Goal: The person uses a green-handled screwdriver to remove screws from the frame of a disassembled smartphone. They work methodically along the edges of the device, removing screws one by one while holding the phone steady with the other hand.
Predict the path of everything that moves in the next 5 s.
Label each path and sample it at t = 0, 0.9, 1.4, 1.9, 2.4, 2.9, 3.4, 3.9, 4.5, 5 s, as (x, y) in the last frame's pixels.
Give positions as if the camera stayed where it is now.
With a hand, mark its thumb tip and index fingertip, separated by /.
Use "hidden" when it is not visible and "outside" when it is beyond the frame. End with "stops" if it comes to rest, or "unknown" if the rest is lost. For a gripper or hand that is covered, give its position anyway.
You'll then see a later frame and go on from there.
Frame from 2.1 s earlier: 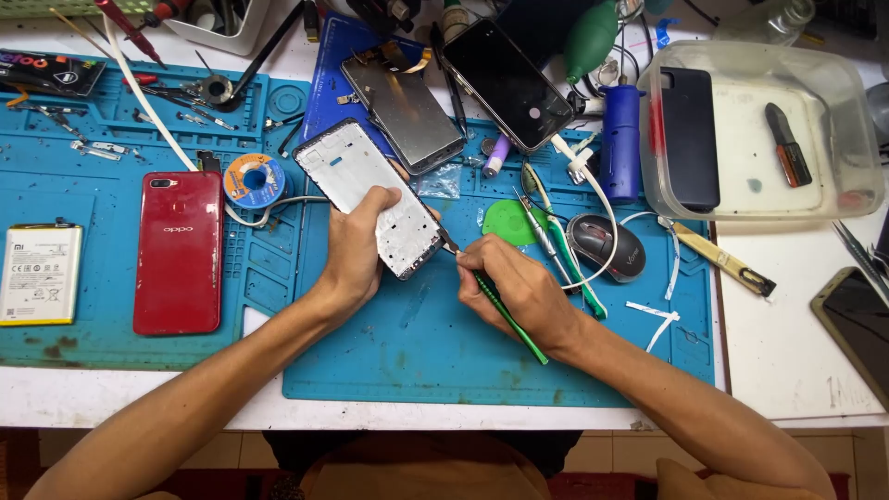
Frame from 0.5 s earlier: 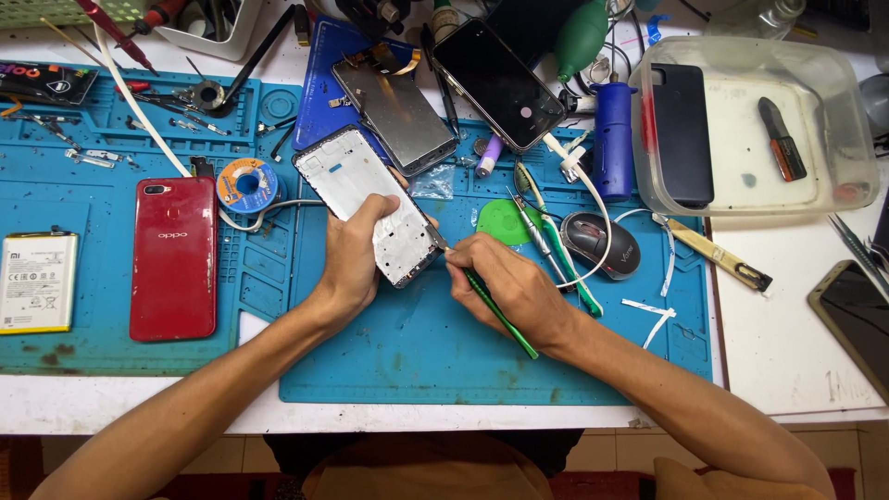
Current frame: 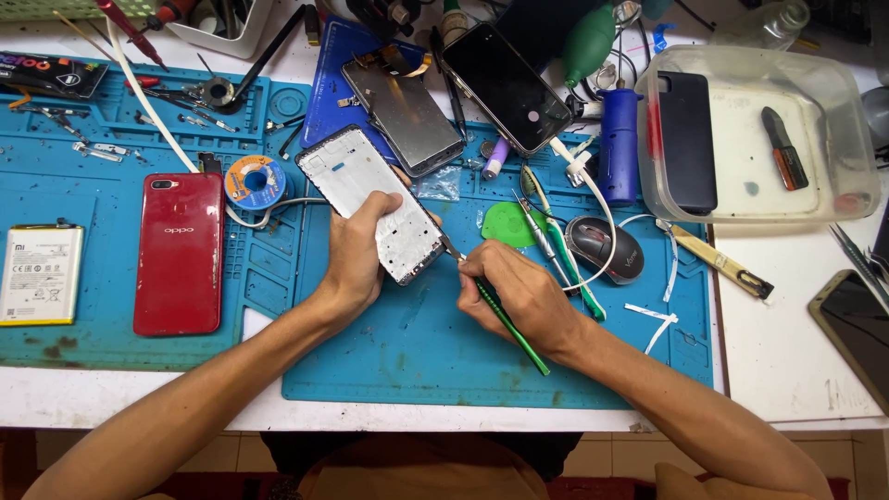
green-handled screwdriver tool: (496, 304) (630, 169) (640, 140) (542, 285) (499, 289) (495, 292) (501, 295) (602, 199) (639, 146) (501, 302)
left hand: (414, 191)/(397, 171) (403, 183)/(398, 168) (386, 189)/(386, 181) (394, 174)/(383, 166) (400, 168)/(385, 163) (396, 171)/(382, 165) (400, 173)/(385, 162) (403, 171)/(384, 171) (386, 188)/(392, 170) (390, 168)/(380, 169)
right hand: (460, 271)/(466, 276) (596, 123)/(587, 148) (624, 93)/(606, 123) (503, 245)/(496, 225) (464, 261)/(463, 259) (460, 267)/(462, 268) (465, 267)/(469, 267) (557, 160)/(558, 164) (620, 96)/(603, 131) (469, 280)/(458, 264)

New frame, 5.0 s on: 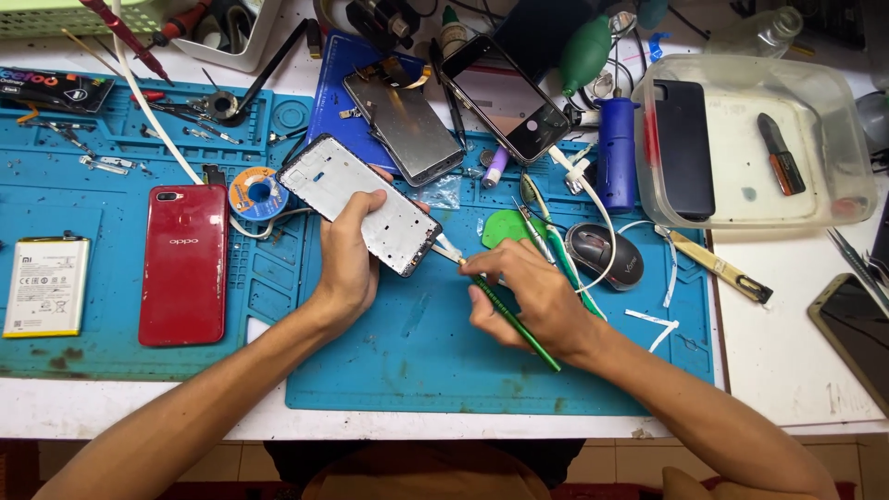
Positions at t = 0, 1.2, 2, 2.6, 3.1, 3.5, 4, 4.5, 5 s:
green-handled screwdriver tool: (501, 308) (492, 296) (606, 132) (573, 102) (571, 99) (579, 98) (593, 95) (601, 94) (607, 94)
left hand: (391, 177)/(381, 177) (398, 183)/(384, 183) (383, 194)/(389, 178) stops
right hand: (470, 287)/(459, 271) (458, 274)/(459, 273) (567, 109)/(567, 129) (539, 84)/(526, 95) (535, 80)/(524, 94) (543, 74)/(537, 101) (556, 67)/(549, 98) (561, 65)/(562, 97) (566, 69)/(571, 104)

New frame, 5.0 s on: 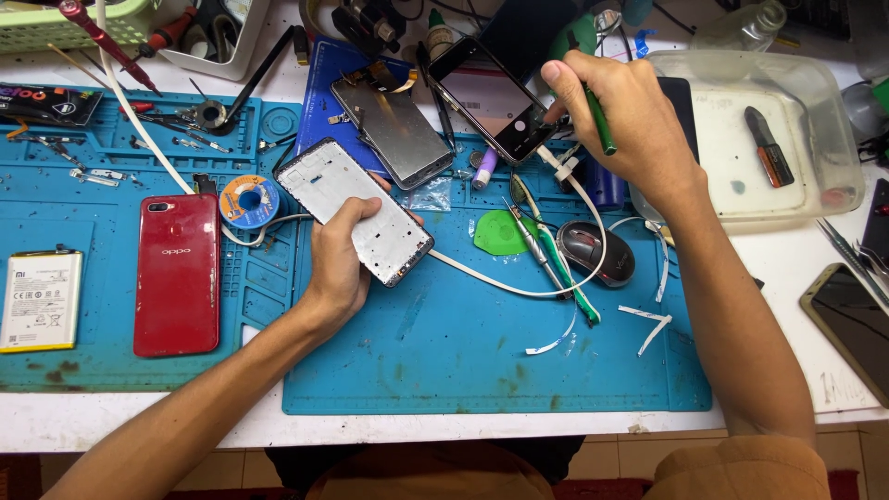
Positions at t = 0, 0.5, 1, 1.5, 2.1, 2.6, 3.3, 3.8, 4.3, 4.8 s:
green-handled screwdriver tool: (590, 94) (588, 94) (592, 96) (587, 97) (593, 95) (593, 96) (584, 107) (573, 110) (548, 184) (480, 305)
left hand: (375, 202)/(383, 185) (376, 202)/(382, 185) (376, 203)/(383, 184) (377, 203)/(384, 184) (377, 203)/(385, 186) (377, 204)/(385, 187) (377, 205)/(386, 188) (376, 203)/(385, 184) (378, 201)/(383, 191) (388, 190)/(384, 186)
right hand: (548, 72)/(556, 105) (546, 73)/(554, 100) (552, 65)/(558, 98) (543, 74)/(551, 100) (550, 71)/(558, 107) (549, 72)/(556, 107) (539, 83)/(552, 130) (529, 86)/(531, 104) (512, 161)/(501, 136) (449, 283)/(445, 284)

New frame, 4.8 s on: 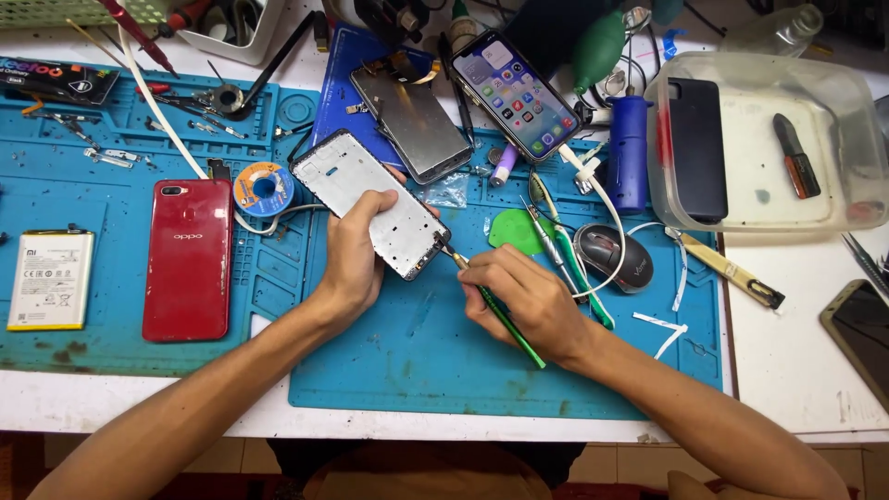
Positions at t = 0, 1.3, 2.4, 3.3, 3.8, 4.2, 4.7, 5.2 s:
disassembled smartphone frame: (369, 204) (372, 205) (379, 211) (398, 226) (412, 238) (411, 237) (423, 244) (422, 250)
left hand: (406, 184)/(402, 180) (414, 188)/(398, 168) (427, 199)/(409, 175) (446, 217)/(439, 196) (447, 233)/(452, 217) (442, 228)/(448, 211) (455, 233)/(466, 217) (442, 229)/(440, 211)
right hand: (464, 282)/(459, 283) (465, 281)/(471, 284) (469, 279)/(473, 282) (465, 270)/(467, 273) stops

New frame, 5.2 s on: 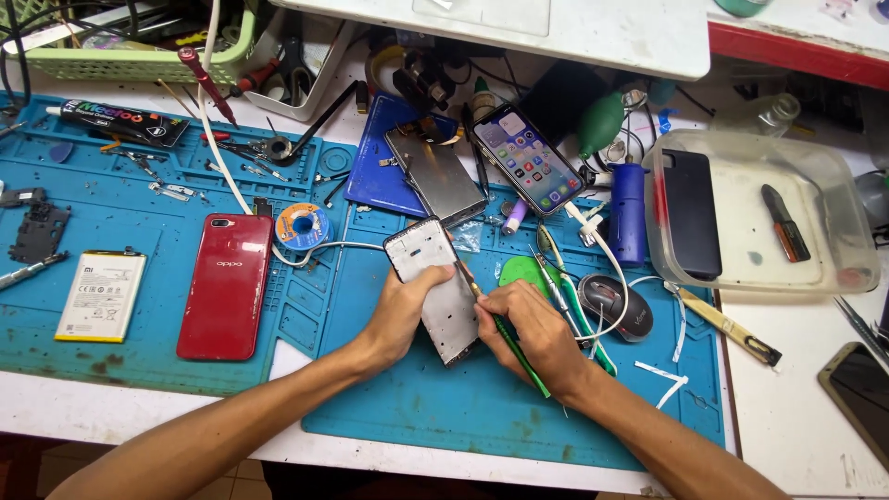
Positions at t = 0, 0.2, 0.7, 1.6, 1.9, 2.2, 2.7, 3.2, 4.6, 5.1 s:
disassembled smartphone frame: (436, 289) (437, 293) (442, 298) (435, 286) (434, 285) (432, 288) (438, 286) (425, 277) (419, 284) (417, 280)
green-handled screwdriver tool: (501, 328) (503, 330) (502, 325) (499, 329) (497, 326) (495, 328) (493, 311) (484, 309) (475, 314) (477, 317)
left hand: (456, 270)/(454, 254) (457, 274)/(463, 243) (458, 282)/(470, 255) (456, 269)/(470, 235) (453, 269)/(468, 237) (453, 270)/(467, 240) (453, 271)/(462, 239) (435, 235)/(438, 203) (420, 236)/(437, 219) (418, 234)/(434, 213)
right hand: (474, 306)/(480, 310) (474, 307)/(481, 313) (472, 300)/(480, 304) (473, 307)/(481, 313) (471, 302)/(477, 309) (471, 303)/(478, 310) (468, 291)/(474, 290) (460, 283)/(461, 281) (455, 291)/(457, 296) (457, 292)/(459, 297)

